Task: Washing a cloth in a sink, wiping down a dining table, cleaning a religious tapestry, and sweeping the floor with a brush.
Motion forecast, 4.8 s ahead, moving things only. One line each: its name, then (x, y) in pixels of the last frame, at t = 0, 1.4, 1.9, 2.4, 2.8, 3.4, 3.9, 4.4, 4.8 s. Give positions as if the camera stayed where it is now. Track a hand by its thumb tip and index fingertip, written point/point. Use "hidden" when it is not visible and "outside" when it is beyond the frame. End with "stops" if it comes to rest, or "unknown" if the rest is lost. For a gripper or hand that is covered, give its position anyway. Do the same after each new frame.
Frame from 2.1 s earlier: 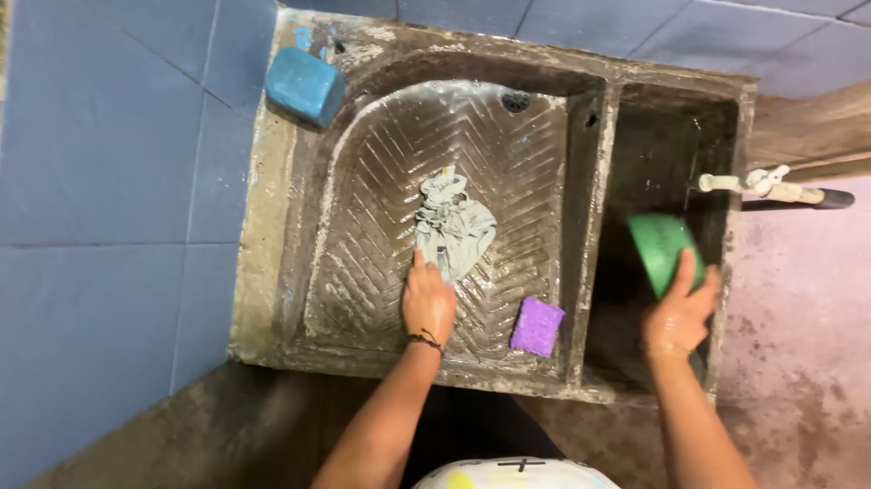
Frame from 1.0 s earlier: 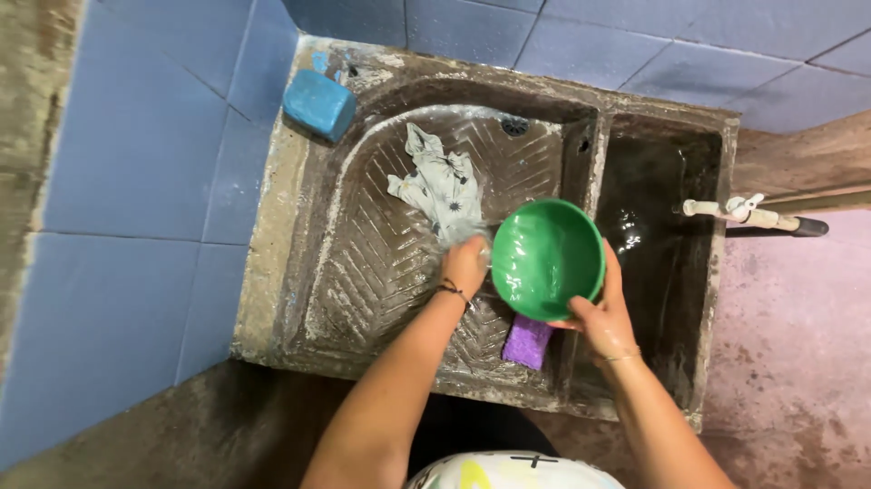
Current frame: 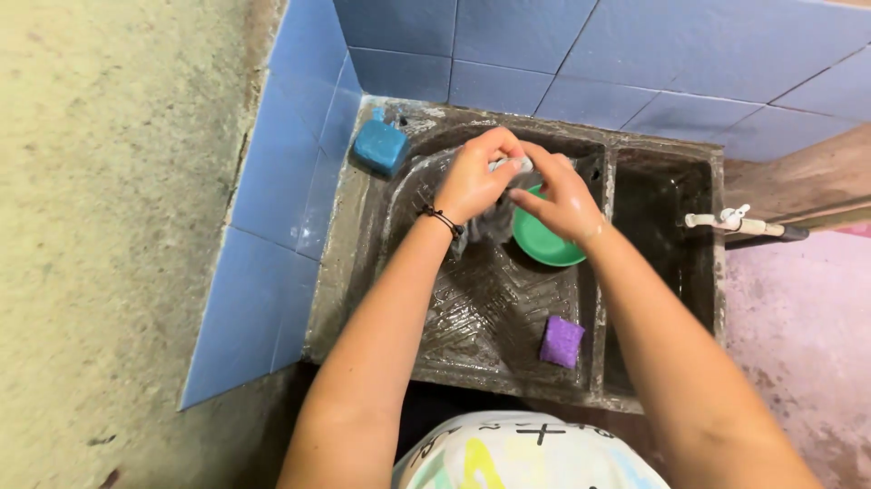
pale grey cloth with black star print: (495, 201) (524, 267) (498, 258) (508, 229) (506, 234) (492, 218) (505, 213) (506, 242) (501, 235)
left hand: (520, 162)/(515, 158) (552, 292)/(553, 258) (482, 236)/(499, 219) (499, 214)/(512, 209) (477, 262)/(523, 205) (481, 221)/(480, 207) (492, 241)/(479, 179) (495, 232)/(493, 222) (512, 249)/(496, 229)
right hand: (516, 191)/(519, 145) (553, 239)/(532, 247) (531, 247)/(513, 236) (497, 249)/(491, 242) (500, 256)/(490, 247) (506, 225)/(504, 210) (511, 238)/(512, 221) (499, 267)/(509, 260) (518, 241)/(509, 221)

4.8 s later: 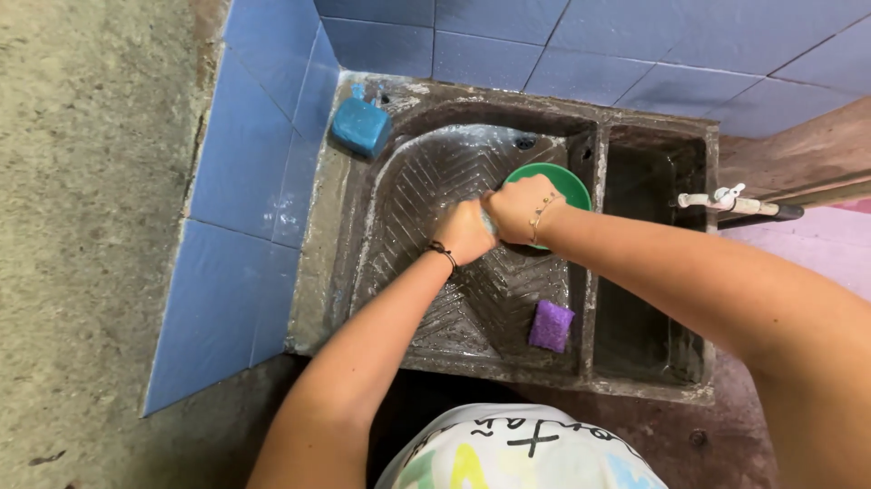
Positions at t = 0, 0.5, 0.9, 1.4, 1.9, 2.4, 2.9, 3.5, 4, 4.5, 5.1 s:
pale grey cloth with black star print: (487, 220) (474, 203) (454, 221) (466, 234) (473, 245) (452, 157) (491, 206) (485, 229) (479, 222) (493, 192) (489, 131)
green plastic bowl: (547, 202) (547, 202) (547, 202) (620, 214) (627, 294) (672, 261) (578, 267) (566, 255) (556, 248) (582, 209) (654, 270)
left hand: (499, 234)/(483, 214) (478, 229)/(458, 207) (472, 238)/(458, 229) (455, 214)/(469, 239) (458, 233)/(459, 232) (442, 121)/(451, 126) (486, 284)/(481, 280) (466, 251)/(460, 245) (448, 226)/(443, 231) (483, 217)/(484, 220) (527, 170)/(517, 168)
right hand: (505, 226)/(496, 205) (491, 217)/(486, 168) (543, 238)/(528, 257) (649, 253)/(658, 250) (642, 318)/(665, 298) (687, 307)/(696, 275) (612, 303)/(614, 254) (594, 295)/(601, 251) (583, 287)/(602, 241) (602, 256)/(628, 203) (664, 304)/(682, 292)

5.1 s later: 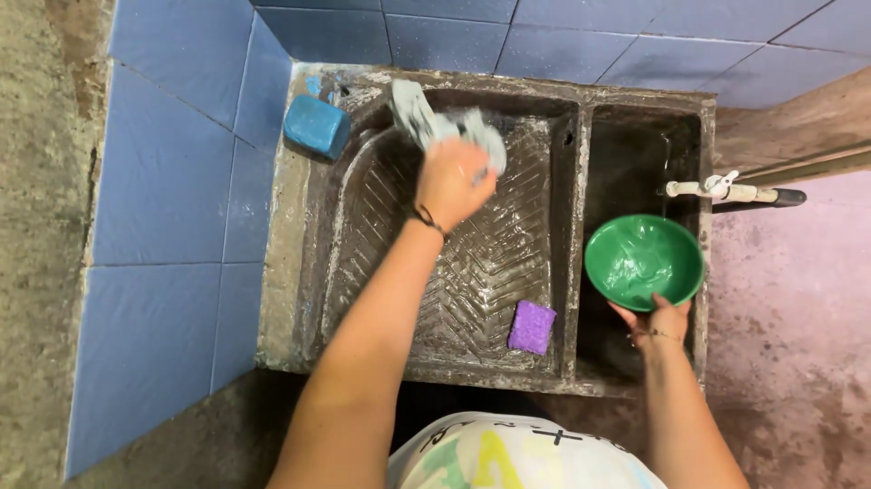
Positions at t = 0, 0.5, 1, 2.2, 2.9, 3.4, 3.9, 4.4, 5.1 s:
pale grey cloth with black star print: (449, 129) (457, 201) (452, 196) (477, 232) (467, 241) (556, 221) (517, 252) (478, 256) (470, 210)
green plastic bowl: (644, 262) (571, 231) (538, 180) (510, 150) stops
left hand: (493, 171)/(483, 169) (475, 261)/(475, 258) (458, 219)/(455, 214) (442, 197)/(438, 176) (467, 217)/(452, 192) (500, 230)/(507, 192) (498, 270)/(497, 236) (477, 236)/(486, 216) (483, 191)/(477, 188)
right hand: (654, 298)/(674, 284) (596, 273)/(617, 218) (555, 213)/(576, 186) (495, 205)/(483, 162) (475, 229)/(471, 200) (613, 225)/(619, 203) (530, 218)/(511, 220) (504, 249)/(514, 190) (453, 236)/(452, 216)

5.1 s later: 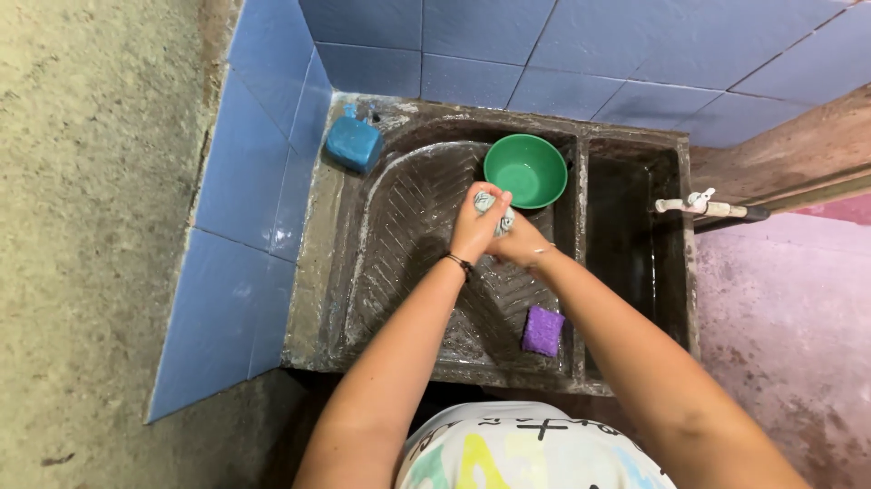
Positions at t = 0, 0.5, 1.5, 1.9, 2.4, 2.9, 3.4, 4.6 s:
pale grey cloth with black star print: (494, 215) (498, 231) (493, 231) (523, 253) (505, 229) (500, 221) (482, 212) (732, 209)
left hand: (507, 196)/(499, 196) (489, 241)/(524, 215) (505, 248)/(494, 214) (508, 251)/(536, 212) (497, 233)/(492, 220) (515, 235)/(510, 224) (500, 232)/(498, 214) (734, 237)/(710, 186)
right hand: (479, 237)/(477, 220) (485, 271)/(492, 271) (502, 223)/(491, 213) (522, 279)/(519, 278) (522, 233)/(514, 212) (512, 220)/(508, 202) (492, 202)/(493, 191) (710, 221)/(782, 188)

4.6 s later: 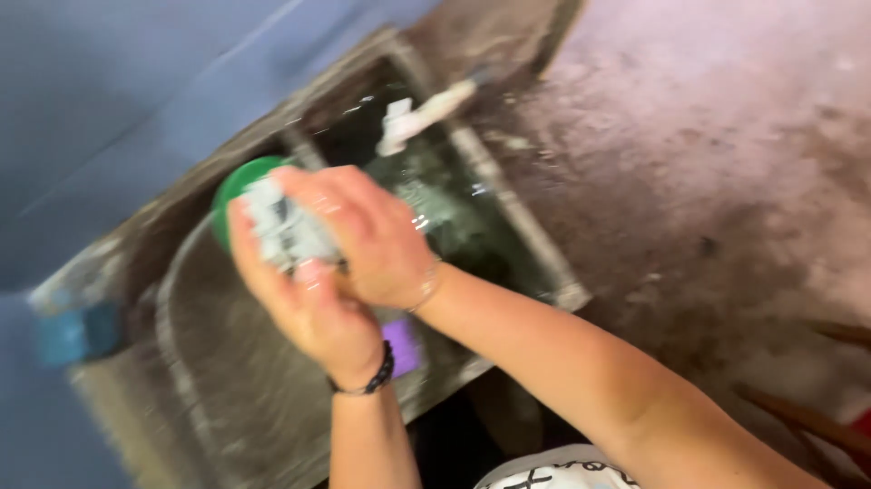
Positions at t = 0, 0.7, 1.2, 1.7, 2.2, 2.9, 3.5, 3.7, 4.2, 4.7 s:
pale grey cloth with black star print: (290, 228) outside outside outside outside outside outside outside outside outside
left hand: (314, 264)/(253, 215) outside outside outside outside outside outside outside outside outside
right hand: (303, 244)/(294, 171) outside outside outside outside outside outside outside outside outside

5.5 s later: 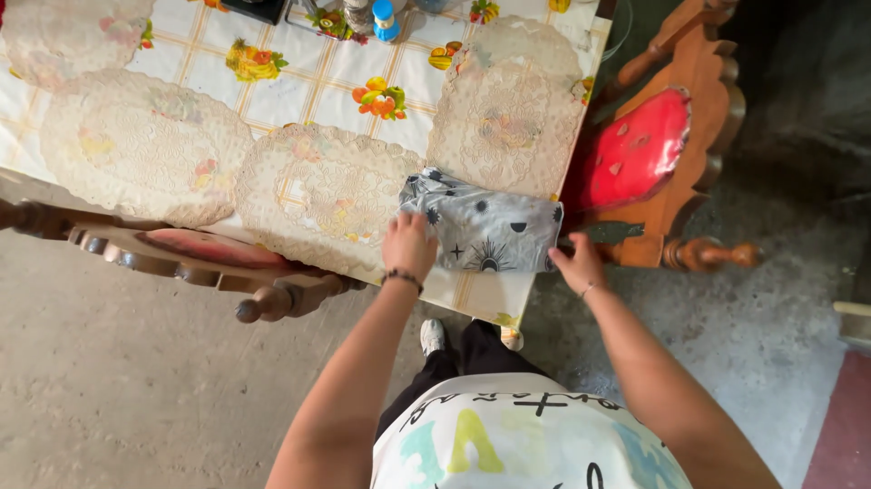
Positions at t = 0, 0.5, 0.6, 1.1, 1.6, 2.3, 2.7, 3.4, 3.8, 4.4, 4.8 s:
pale grey cloth with black star print: (480, 227) (470, 218) (451, 213) (449, 210) (463, 192) (472, 255) (462, 299) (235, 308) (161, 221) (133, 259) outside
left hand: (434, 237)/(424, 217) (452, 263)/(452, 243) (438, 260)/(437, 244) (428, 261)/(433, 245) (428, 179)/(434, 161) (401, 272)/(378, 241) (395, 283)/(378, 247) (238, 364)/(231, 343) (197, 381)/(190, 364) (62, 354)/(56, 339) outside
right hand: (550, 252)/(570, 236) (516, 232)/(525, 211) (476, 251)/(484, 224) (486, 261)/(474, 253) (499, 184)/(493, 159) (478, 276)/(450, 258) (457, 325)/(442, 321) (240, 310)/(233, 292) (131, 208)/(134, 201) (187, 256)/(123, 250) outside

